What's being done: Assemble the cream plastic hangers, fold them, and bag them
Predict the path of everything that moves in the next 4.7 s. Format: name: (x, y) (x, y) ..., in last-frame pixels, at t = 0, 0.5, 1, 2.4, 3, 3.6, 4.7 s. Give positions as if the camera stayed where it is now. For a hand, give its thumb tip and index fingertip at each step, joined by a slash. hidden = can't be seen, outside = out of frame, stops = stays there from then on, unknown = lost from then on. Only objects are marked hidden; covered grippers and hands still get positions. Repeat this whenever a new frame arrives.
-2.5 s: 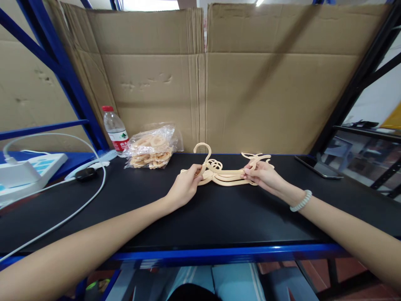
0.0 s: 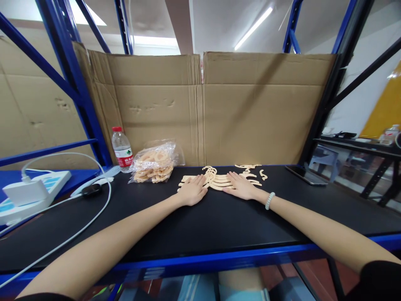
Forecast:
small cream hanger end piece: hidden hidden hidden (274, 178) (275, 177) (218, 177) (193, 175)
left hand: (207, 189)/(207, 178) (207, 189)/(206, 178) (206, 189)/(206, 178) (199, 196)/(203, 196) (203, 202)/(207, 202) (214, 193)/(213, 191) (199, 179)/(196, 180)
right hand: (222, 189)/(225, 175) (245, 165)/(245, 161) unknown

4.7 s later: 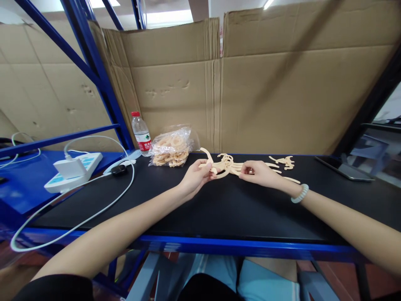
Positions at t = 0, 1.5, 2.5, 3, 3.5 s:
cream plastic hanger: (229, 171) (247, 165) stops
left hand: (214, 165)/(211, 165) (214, 169)/(209, 169) (213, 177)/(208, 171) (212, 175)/(208, 173) (213, 180)/(208, 172)
right hand: (240, 176)/(245, 178) (247, 164)/(250, 176) (247, 165)/(243, 170) (246, 166)/(243, 172) (246, 167)/(242, 175)

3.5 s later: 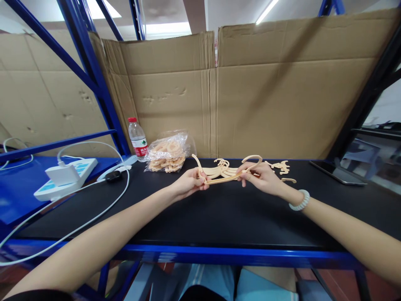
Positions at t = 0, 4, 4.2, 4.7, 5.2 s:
cream plastic hanger: (242, 173) (229, 188) stops
small cream hanger end piece: (199, 166) (175, 195) (179, 193) stops
left hand: (209, 186)/(204, 177) (218, 198)/(218, 194) (231, 219)/(234, 196) (230, 220)/(235, 191) (229, 215)/(236, 198)
right hand: (241, 173)/(238, 180) (243, 162)/(235, 153) (234, 173)/(230, 166) (248, 161)/(242, 156) (284, 174)/(279, 174)

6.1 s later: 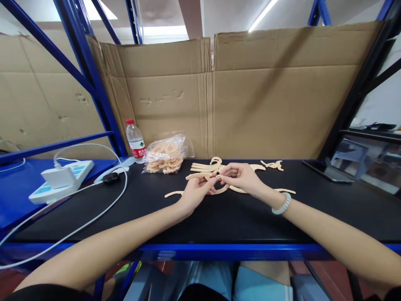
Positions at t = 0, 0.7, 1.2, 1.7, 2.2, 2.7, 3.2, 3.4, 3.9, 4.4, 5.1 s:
cream plastic hanger: (218, 171) (219, 171) (232, 154) (235, 155) (235, 158) (234, 159) (228, 157) (226, 154) (230, 152) (229, 175) (230, 186)
small cream hanger end piece: (177, 193) (177, 193) (177, 193) (177, 193) (177, 193) (177, 193) (177, 193) (177, 193) (177, 193) (171, 202) (173, 197)
small cream hanger end piece: (200, 176) (183, 161) (185, 157) (187, 157) (190, 160) (191, 161) (184, 159) (179, 165) (180, 172) (173, 194) (174, 193)
left hand: (219, 180)/(219, 181) (203, 165)/(198, 167) (202, 166)/(197, 167) (201, 166)/(195, 167) (202, 173)/(196, 171) (201, 175)/(195, 172) (198, 174)/(191, 170) (197, 172)/(190, 169) (219, 196)/(223, 196) (209, 192)/(211, 192) (208, 197)/(209, 198)
right hand: (219, 181)/(220, 177) (234, 174)/(235, 176) (244, 162)/(240, 160) (245, 162)/(242, 161) (243, 164)/(241, 162) (243, 165)/(241, 165) (241, 165)/(237, 166) (239, 164)/(236, 165) (243, 165)/(242, 164) (251, 189)/(248, 187) (254, 200)/(250, 194)

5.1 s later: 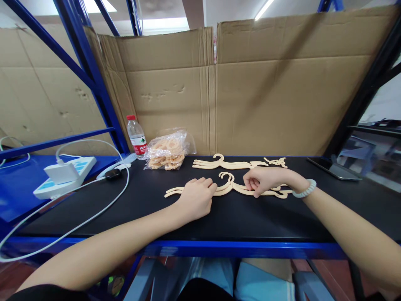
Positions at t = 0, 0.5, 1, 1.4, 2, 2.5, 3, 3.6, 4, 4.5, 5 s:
cream plastic hanger: (221, 165) (221, 165) (221, 165) (221, 165) (221, 165) (221, 165) (221, 165) (222, 165) (221, 163) (230, 148) (239, 148)
small cream hanger end piece: (174, 194) (176, 189) (181, 184) stops
small cream hanger end piece: (175, 190) (176, 187) (181, 183) stops
small cream hanger end piece: hidden hidden hidden (279, 163) (279, 162) (261, 147) (206, 169) (199, 163) (203, 156) (193, 148) (184, 154)
left hand: (210, 194)/(211, 195) (209, 189)/(210, 192) (216, 206)/(226, 206) (213, 198)/(223, 201) (213, 197)/(222, 200) (224, 190)/(227, 188) (217, 171)/(215, 174) (211, 173)/(209, 173) (208, 162)/(197, 173) (202, 160)/(193, 156) (201, 160)/(198, 162)
right hand: (257, 198)/(253, 191) (252, 189)/(249, 186) (253, 170)/(251, 170) (277, 159)/(276, 161) (282, 165)/(289, 169) (269, 143)/(274, 146) (218, 174)/(220, 176) (241, 169)/(240, 169) (241, 167)/(241, 167) (250, 158)/(246, 156) (252, 158)/(252, 158)

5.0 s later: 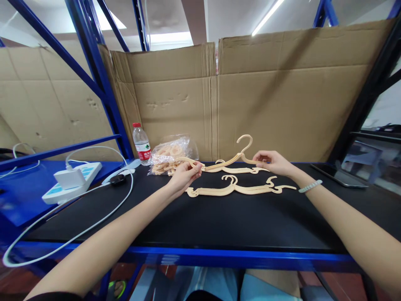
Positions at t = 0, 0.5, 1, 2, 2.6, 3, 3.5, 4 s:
cream plastic hanger: (241, 155) (242, 157) (240, 159) (236, 149) (228, 170) (234, 185) stops
small cream hanger end piece: (188, 161) (191, 161) (190, 161) (188, 164) (187, 173) (186, 179) (185, 188) (185, 188)
left hand: (205, 166)/(201, 168) (206, 170)/(200, 171) (206, 174)/(198, 171) (212, 178)/(208, 188) (207, 187)/(207, 187) (202, 196)/(205, 197) (230, 217)/(232, 201) (233, 218)/(230, 192)
right hand: (254, 165)/(254, 164) (253, 165)/(254, 165) (252, 167)/(252, 166) (254, 166)/(254, 164) (254, 183)/(253, 181) (267, 199)/(262, 196) (261, 198)/(260, 194) (254, 199)/(253, 193)

